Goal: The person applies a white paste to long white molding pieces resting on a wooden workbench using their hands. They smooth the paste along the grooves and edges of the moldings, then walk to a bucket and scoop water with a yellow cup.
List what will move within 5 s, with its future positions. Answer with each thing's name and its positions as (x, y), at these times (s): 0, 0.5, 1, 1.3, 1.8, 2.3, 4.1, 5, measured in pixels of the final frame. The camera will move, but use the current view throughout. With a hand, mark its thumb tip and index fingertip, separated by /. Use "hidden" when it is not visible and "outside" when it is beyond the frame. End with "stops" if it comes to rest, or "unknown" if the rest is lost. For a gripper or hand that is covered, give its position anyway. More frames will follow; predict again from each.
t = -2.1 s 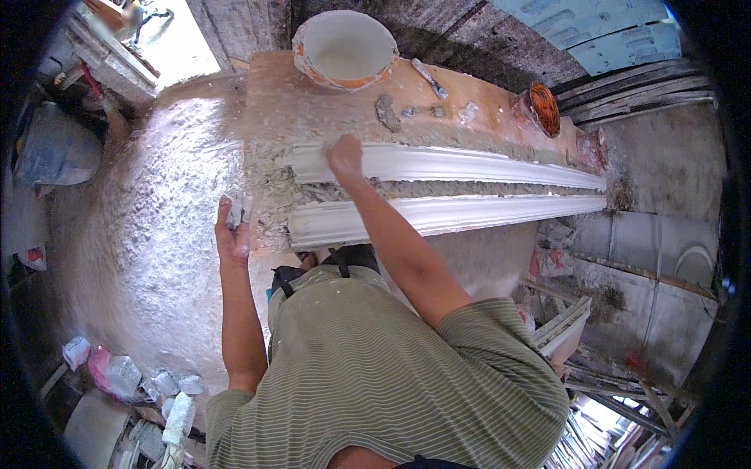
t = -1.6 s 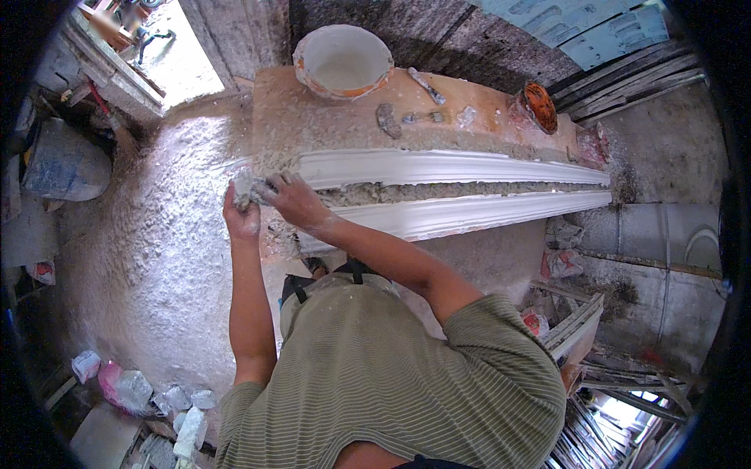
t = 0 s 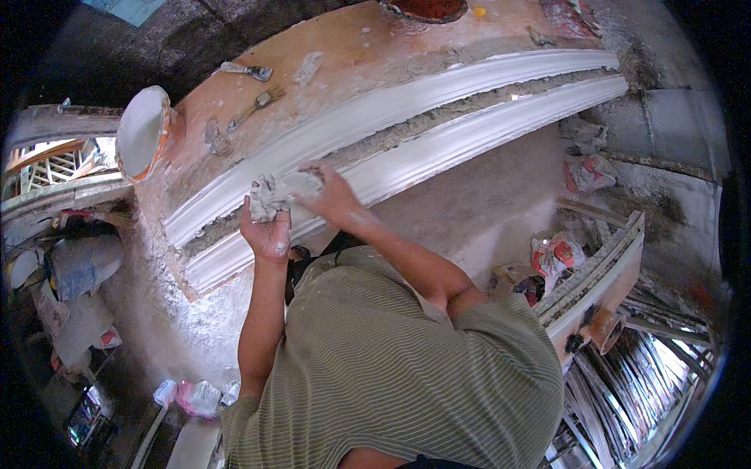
lump of white plaster paste: (268, 198) (186, 269) (170, 307) (171, 309) (187, 282) (146, 291) (220, 328) (236, 337)
small blue scraper card: (303, 183) (383, 157) (291, 195) (242, 220) (180, 265) hidden hidden (197, 227)
left hand: (250, 201)/(256, 184) (178, 269)/(177, 256) (164, 308)/(163, 297) (163, 311)/(163, 302) (174, 283)/(183, 273) (137, 301)/(137, 287) (215, 338)/(211, 326) (234, 345)/(228, 336)
right hand: (300, 192)/(310, 177) (377, 156)/(388, 159) (290, 201)/(301, 202) (240, 227)/(252, 223) (186, 267)/(188, 258) (268, 229)/(268, 217) (193, 238)/(194, 233) (191, 224)/(190, 216)

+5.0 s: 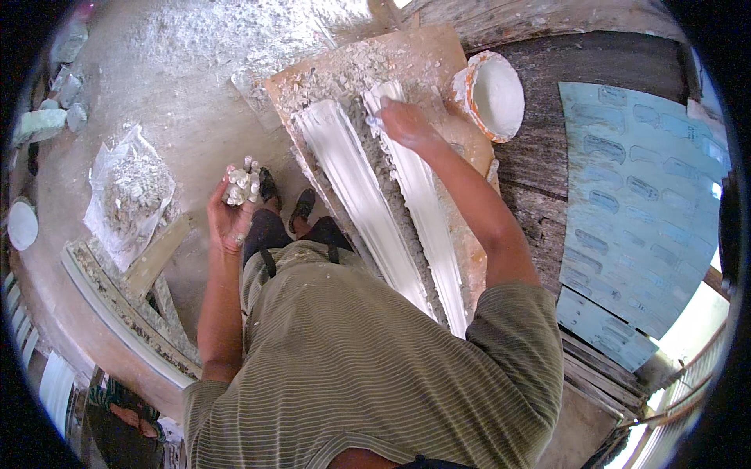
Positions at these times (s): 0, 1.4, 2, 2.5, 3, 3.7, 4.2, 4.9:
lump of white plaster paste: (241, 185) (306, 282) (378, 265) (249, 212) (259, 242) (359, 262) (320, 222) (226, 229)
small blue scraper card: (374, 122) (415, 231) (417, 264) (360, 119) (401, 219) (441, 293) (356, 243) (305, 129)
left hand: (225, 180)/(235, 167) (295, 279)/(300, 268) (372, 255)/(381, 247) (233, 223)/(238, 201) (265, 245)/(254, 230) (359, 253)/(366, 246) (324, 232)/(314, 202) (213, 234)/(210, 210)
right hand: (382, 118)/(390, 118) (420, 231)/(426, 226) (422, 271)/(420, 257) (379, 128)/(360, 119) (403, 221)/(405, 215) (443, 298)/(443, 289) (370, 245)/(361, 235) (317, 131)/(322, 128)

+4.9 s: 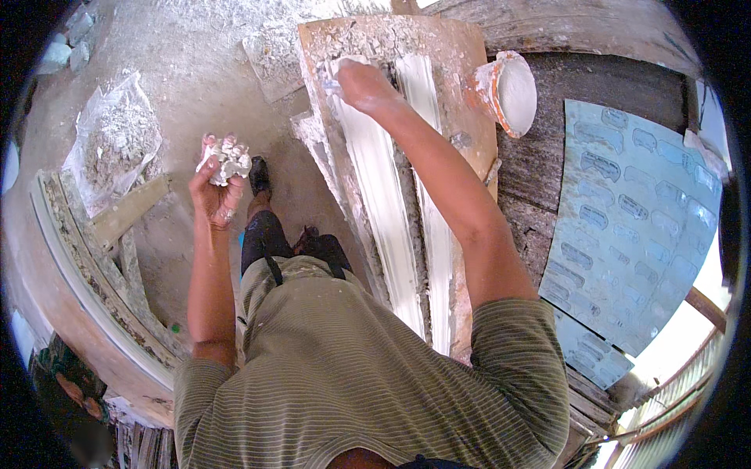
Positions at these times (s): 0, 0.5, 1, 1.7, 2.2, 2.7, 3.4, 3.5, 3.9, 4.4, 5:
lump of white plaster paste: (227, 159) (279, 237) (328, 288) (320, 231) (182, 185) (247, 259) (363, 333) (382, 347) (396, 331) (363, 334) (361, 371)
small blue scraper card: (330, 82) (366, 229) (392, 312) (330, 274) (320, 75) (387, 308) (410, 359) (411, 356) (415, 338) (430, 257) (426, 304)
left hand: (211, 161)/(213, 136) (267, 239)/(269, 224) (313, 289)/(322, 275) (295, 232)/(315, 220) (158, 187)/(167, 171) (228, 259)/(239, 249) (360, 325)/(371, 323) (381, 339)/(391, 338) (401, 326)/(405, 314) (359, 338)/(357, 324) (358, 376)/(356, 367)
right hand: (343, 85)/(348, 85) (377, 226)/(381, 223) (397, 318)/(401, 313) (344, 283)/(336, 268) (338, 93)/(338, 89) (389, 313)/(391, 307) (412, 365)/(414, 357) (409, 362)/(414, 354) (415, 344)/(417, 333) (436, 261)/(434, 255) (431, 305)/(433, 300)

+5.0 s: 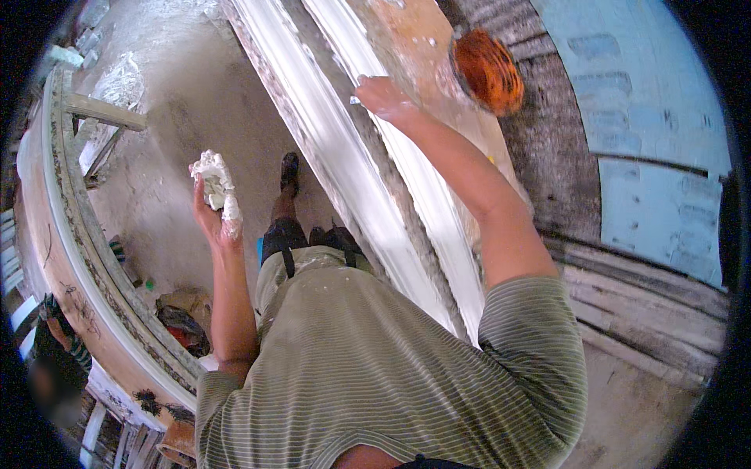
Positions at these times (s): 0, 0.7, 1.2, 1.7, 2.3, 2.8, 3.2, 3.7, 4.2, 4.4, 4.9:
lump of white plaster paste: (215, 182) (286, 310) (326, 347) (366, 308) (241, 323) (263, 332) (297, 334) (354, 358) (398, 324) (353, 314) (311, 345)
small blue scraper card: (354, 98) (436, 249) (471, 316) (368, 340) (319, 50) (363, 123) (443, 293) (472, 358) (415, 335) (421, 278) (399, 203)
left hand: (201, 180)/(202, 165) (276, 312)/(271, 293) (318, 347)/(317, 332) (345, 309)/(357, 303) (215, 334)/(217, 316) (238, 337)/(239, 327) (275, 332)/(282, 326) (341, 351)/(352, 347) (403, 321)/(405, 304) (351, 318)/(342, 291) (300, 346)/(294, 330)
right hand: (363, 96)/(367, 92) (442, 244)/(445, 239) (474, 318)/(476, 312) (379, 343)/(371, 332) (335, 51)/(326, 49) (370, 120)/(370, 115) (449, 293)/(445, 289) (476, 363)/(477, 356) (422, 336)/(420, 331) (425, 284)/(422, 271) (409, 203)/(408, 197)

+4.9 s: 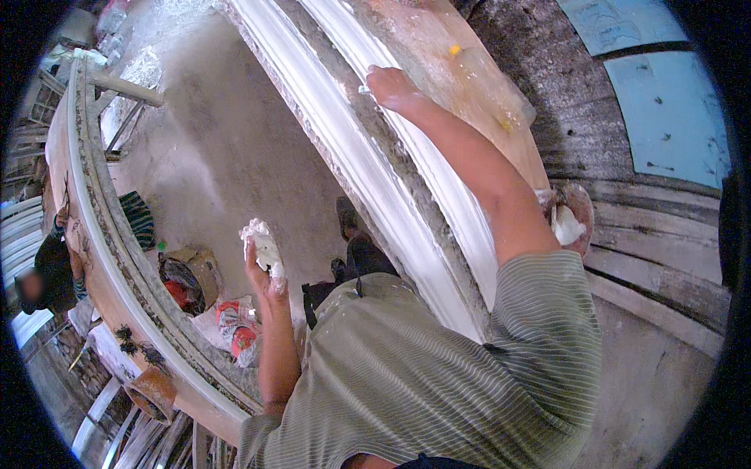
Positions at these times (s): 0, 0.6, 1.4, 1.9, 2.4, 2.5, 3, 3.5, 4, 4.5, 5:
lump of white plaster paste: (263, 249) (305, 299) (370, 337) (408, 325) (297, 292) (291, 294) (335, 294) (365, 350) (362, 358) (368, 354) (372, 354)
small blue scraper card: (365, 89) (459, 237) (489, 329) (433, 354) (409, 162) (413, 174) (489, 316) (493, 319) (505, 346) (501, 339) (506, 344)
left hand: (247, 244)/(247, 228) (294, 299)/(291, 278) (367, 332)/(371, 320) (397, 312)/(414, 303) (274, 284)/(283, 271) (271, 290)/(280, 278) (314, 290)/(328, 276) (350, 346)/(361, 339) (346, 357)/(356, 348) (354, 351)/(365, 344) (358, 350)/(366, 341)
right hand: (374, 87)/(376, 85) (468, 230)/(470, 225) (493, 333)/(495, 327) (445, 355)/(439, 346) (414, 168)/(412, 162) (419, 176)/(417, 170) (497, 319)/(492, 316) (500, 321)/(497, 314) (511, 341)/(513, 338) (507, 339)/(507, 335) (508, 345)/(511, 340)

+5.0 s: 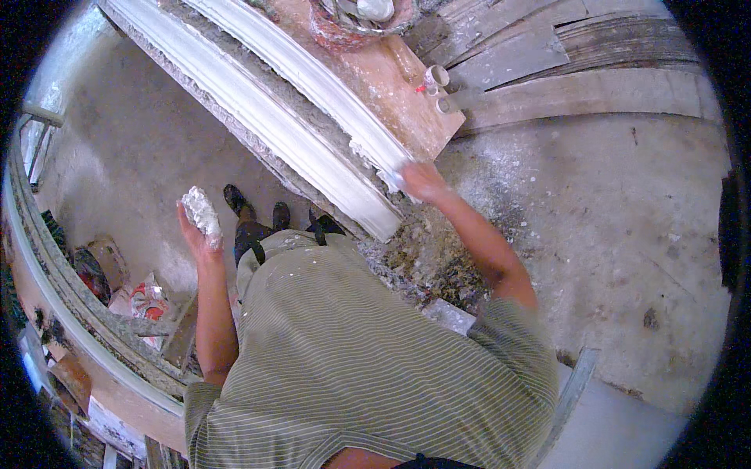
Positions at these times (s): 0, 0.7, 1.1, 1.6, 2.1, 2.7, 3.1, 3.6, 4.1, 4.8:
lump of white plaster paste: (202, 213) (200, 228) (199, 221) (240, 161) (148, 73) (72, 82) (75, 84) (87, 70) (77, 107) (85, 116)
small blue scraper card: (398, 181) (383, 175) (411, 203) (285, 142) (156, 63) (138, 3) outside outside outside (157, 27)
left hand: (180, 205)/(189, 193) (179, 225)/(188, 213) (179, 218)/(187, 204) (221, 138)/(234, 136) (144, 57)/(152, 53) (65, 80)/(68, 78) (71, 78)/(72, 86) (85, 63)/(85, 72) (73, 98)/(75, 110) (79, 108)/(82, 111)
right hand: (402, 179)/(404, 175) (391, 172)/(386, 168) (425, 201)/(417, 196) (288, 146)/(289, 129) (171, 61)/(154, 52) (136, 6)/outside outside outside outside (161, 17)/(165, 16)

